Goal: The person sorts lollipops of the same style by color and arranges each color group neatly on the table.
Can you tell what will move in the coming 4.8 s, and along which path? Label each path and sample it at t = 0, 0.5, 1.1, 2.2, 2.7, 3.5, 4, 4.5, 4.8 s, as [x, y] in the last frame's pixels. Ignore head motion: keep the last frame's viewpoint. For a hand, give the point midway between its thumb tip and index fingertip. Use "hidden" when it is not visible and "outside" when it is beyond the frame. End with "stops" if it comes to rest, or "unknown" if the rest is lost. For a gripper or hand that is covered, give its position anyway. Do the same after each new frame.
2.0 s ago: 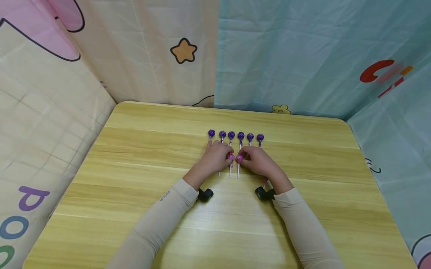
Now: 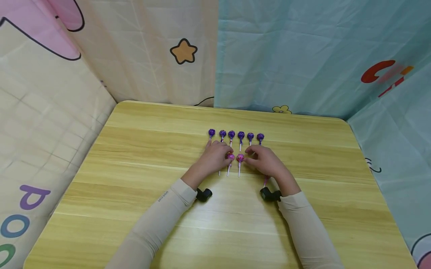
pink lollipop: [265, 180] [265, 180] [265, 180] [265, 180] [266, 180] [266, 179] [266, 179] [264, 174] [262, 171]
left hand: [232, 157] [231, 156] [215, 159] [189, 165] [183, 166] [182, 170] stops
right hand: [243, 157] [252, 158] [263, 163] [264, 172] [265, 174] [264, 175] [264, 175] [262, 172] [260, 168]

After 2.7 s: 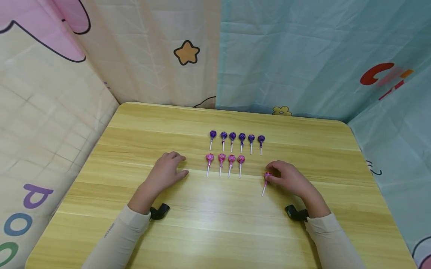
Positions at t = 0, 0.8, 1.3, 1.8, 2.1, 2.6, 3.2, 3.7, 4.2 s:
pink lollipop: [267, 181] [266, 180] [267, 180] [265, 175] [263, 172] [258, 167] [253, 164] [251, 164] hidden
right hand: [265, 175] [265, 177] [265, 177] [263, 173] [261, 169] [256, 165] [251, 161] [248, 160] unknown

